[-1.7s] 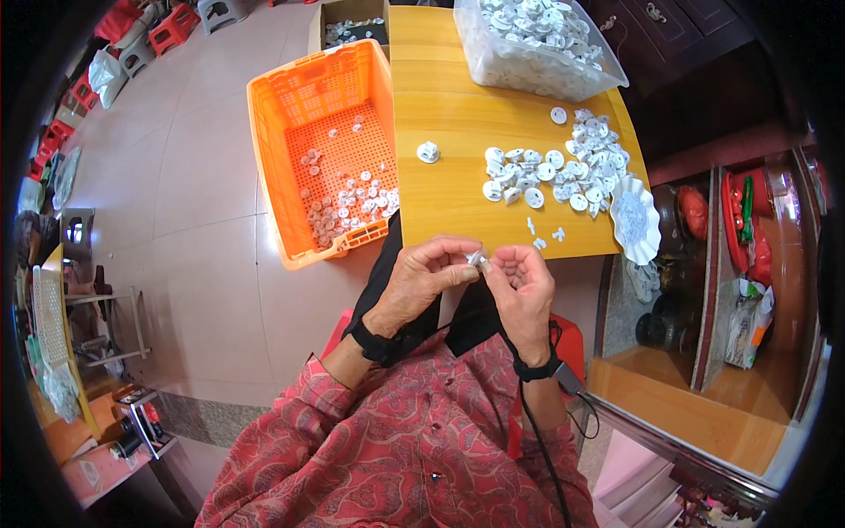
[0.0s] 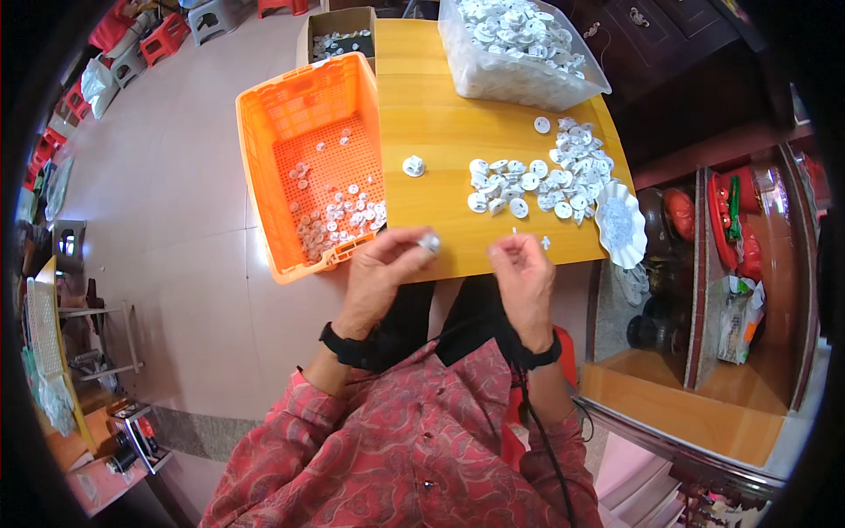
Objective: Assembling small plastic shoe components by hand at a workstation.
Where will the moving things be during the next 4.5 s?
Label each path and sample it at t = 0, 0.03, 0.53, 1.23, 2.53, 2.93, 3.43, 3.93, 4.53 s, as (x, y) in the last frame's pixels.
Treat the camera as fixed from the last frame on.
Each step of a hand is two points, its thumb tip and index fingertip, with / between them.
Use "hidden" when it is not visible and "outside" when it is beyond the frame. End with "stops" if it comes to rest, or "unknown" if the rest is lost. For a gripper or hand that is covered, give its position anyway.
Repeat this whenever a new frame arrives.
white round plastic disc: (519, 207) (519, 207) (517, 210) (444, 259) (452, 258) (451, 257) (451, 260) stops
left hand: (423, 254)/(426, 234) (411, 244)/(413, 226) (336, 210)/(331, 202) (443, 257)/(446, 247) (437, 257)/(452, 238) (436, 260)/(451, 245) (431, 253)/(449, 239) (435, 254)/(450, 246) (439, 256)/(453, 249)
right hand: (493, 249)/(501, 242) (501, 243)/(508, 235) (522, 214)/(528, 210) (504, 257)/(507, 248) (497, 276)/(499, 264) (495, 273)/(497, 268) (475, 272)/(480, 266) (468, 272)/(476, 267) (467, 276)/(475, 269)

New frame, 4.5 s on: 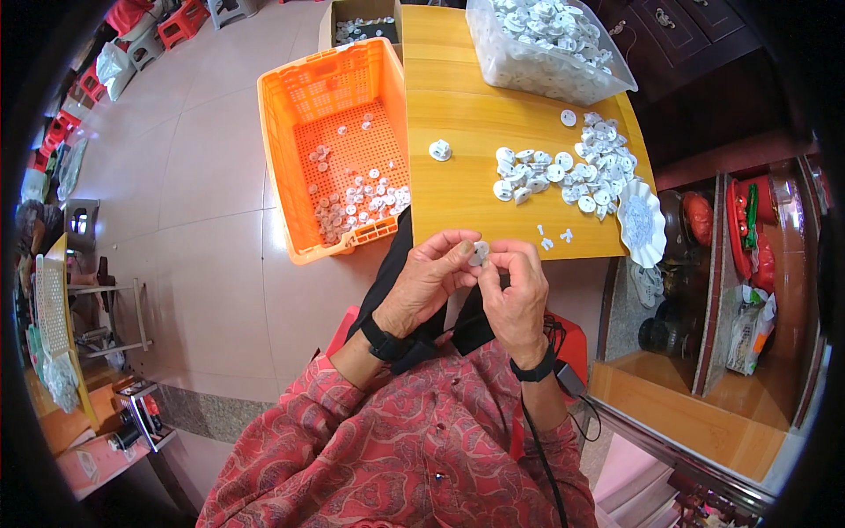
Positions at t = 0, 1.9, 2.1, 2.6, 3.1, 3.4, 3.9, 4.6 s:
white round plastic disc: (478, 252) (477, 251) (476, 251) (474, 251) (382, 196) hidden hidden hidden
white round plastic disc: (522, 195) (522, 195) (522, 195) (522, 195) (522, 195) (518, 207) (468, 257) (471, 252)
left hand: (461, 242)/(475, 236) (472, 248)/(475, 243) (467, 244)/(473, 241) (460, 238)/(474, 237) (366, 191)/(377, 183) (372, 193)/(379, 188) (460, 249)/(471, 241) (461, 244)/(477, 237)
right hand: (488, 264)/(497, 257) (481, 266)/(488, 264) (481, 261)/(487, 260) (482, 257)/(486, 256) (524, 213)/(531, 190) (521, 213)/(530, 207) (501, 257)/(506, 249) (499, 268)/(512, 244)

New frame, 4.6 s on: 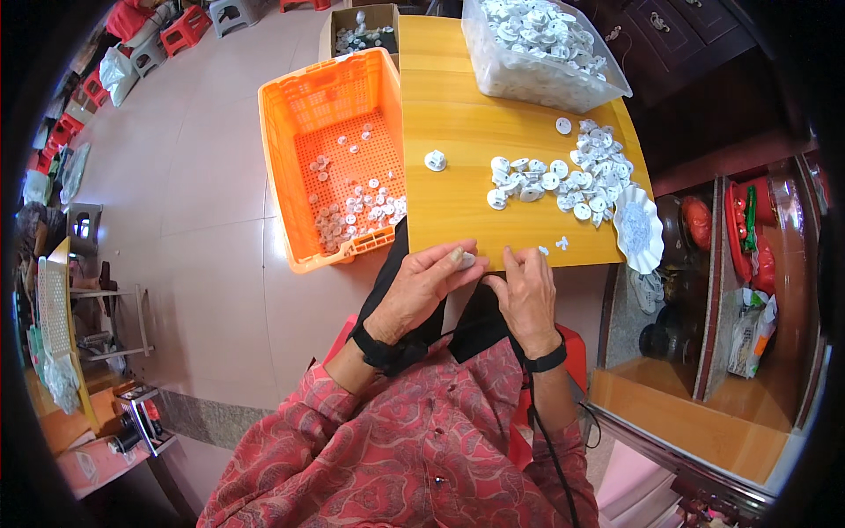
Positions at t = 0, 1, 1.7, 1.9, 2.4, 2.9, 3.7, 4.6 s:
white round plastic disc: (465, 260) (469, 260) (472, 260) (474, 262) (474, 260) (470, 261) (447, 243) hidden
white round plastic disc: (496, 199) (496, 199) (496, 199) (496, 199) (496, 199) (496, 199) (496, 199) (444, 243)
left hand: (456, 253)/(472, 246) (456, 256)/(470, 241) (456, 262)/(469, 245) (457, 263)/(468, 244) (462, 269)/(471, 248) (465, 272)/(471, 251) (437, 244)/(445, 231) (442, 254)/(445, 223)
right hand: (495, 277)/(507, 252) (498, 270)/(500, 263) (493, 272)/(498, 268) (488, 273)/(494, 269) (483, 275)/(491, 269) (480, 275)/(487, 271) (488, 260)/(492, 257) (465, 259)/(454, 241)

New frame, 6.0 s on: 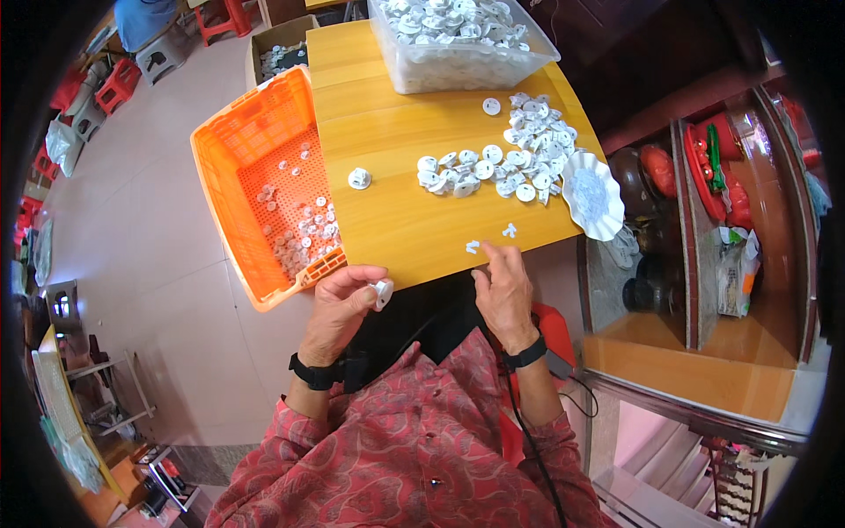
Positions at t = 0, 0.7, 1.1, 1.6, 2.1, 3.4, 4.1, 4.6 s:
white round plastic disc: (382, 293) (361, 279) (353, 275) (387, 287) (458, 275) (442, 266) (451, 268) (451, 270)
left hand: (372, 291)/(380, 272) (351, 278)/(357, 259) (342, 276)/(349, 257) (371, 282)/(385, 263) (449, 270)/(459, 259) (424, 267)/(436, 249) (440, 282)/(445, 253) (447, 290)/(445, 257)
right hand: (481, 274)/(485, 244) (479, 267)/(481, 265) (494, 244)/(500, 239) (495, 254)/(499, 251) (470, 264)/(469, 262) (458, 273)/(462, 268) (462, 271)/(470, 271) (462, 274)/(471, 275)

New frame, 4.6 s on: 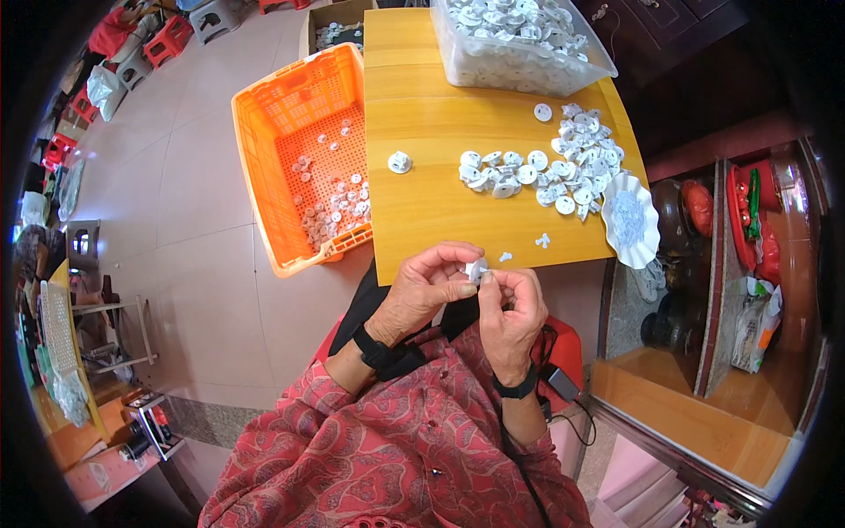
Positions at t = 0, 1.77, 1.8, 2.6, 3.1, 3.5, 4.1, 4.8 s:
white round plastic disc: (477, 271) (368, 201) (361, 199) hidden hidden hidden hidden hidden
white round plastic disc: (503, 190) (503, 190) (503, 190) (452, 256) (445, 254) (447, 252) (437, 252) (444, 249)
left hand: (469, 290)/(473, 256) (368, 207)/(366, 191) (359, 203)/(357, 188) (450, 253)/(453, 241) (432, 244)/(441, 239) (431, 243)/(442, 236) (442, 258)/(439, 244) (444, 256)/(444, 237)
right hand: (487, 276)/(496, 279) (513, 222)/(514, 198) (515, 217)/(515, 191) (464, 261)/(471, 254) (517, 273)/(518, 260) (507, 274)/(505, 254) (517, 274)/(521, 252) (490, 279)/(500, 249)

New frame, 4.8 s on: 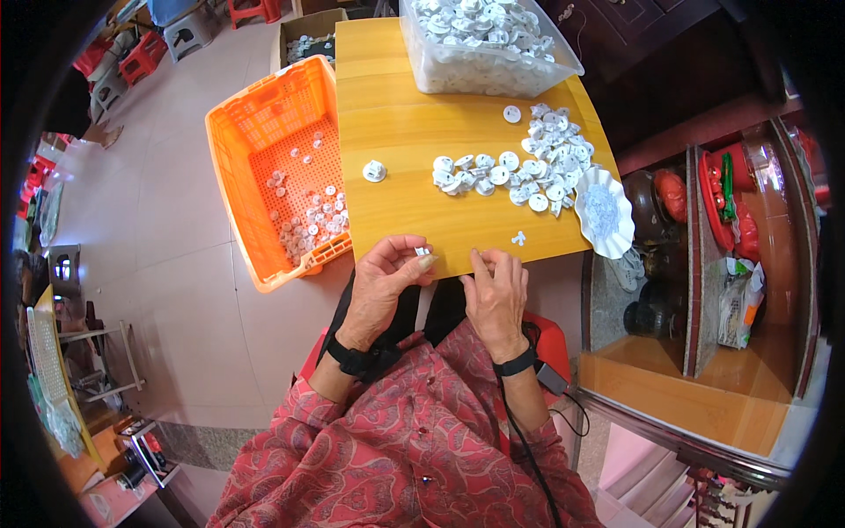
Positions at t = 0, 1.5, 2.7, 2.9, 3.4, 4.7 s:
white round plastic disc: (422, 253) (435, 270) (443, 263) (445, 265) (445, 268) (444, 272)
left hand: (423, 260)/(422, 242) (442, 279)/(440, 253) (429, 264)/(444, 244) (428, 265)/(446, 248) (429, 264)/(448, 251) (434, 264)/(450, 258)
right hand: (470, 280)/(478, 250) (465, 274)/(469, 268) (464, 273)/(470, 272) (458, 271)/(463, 271) stops

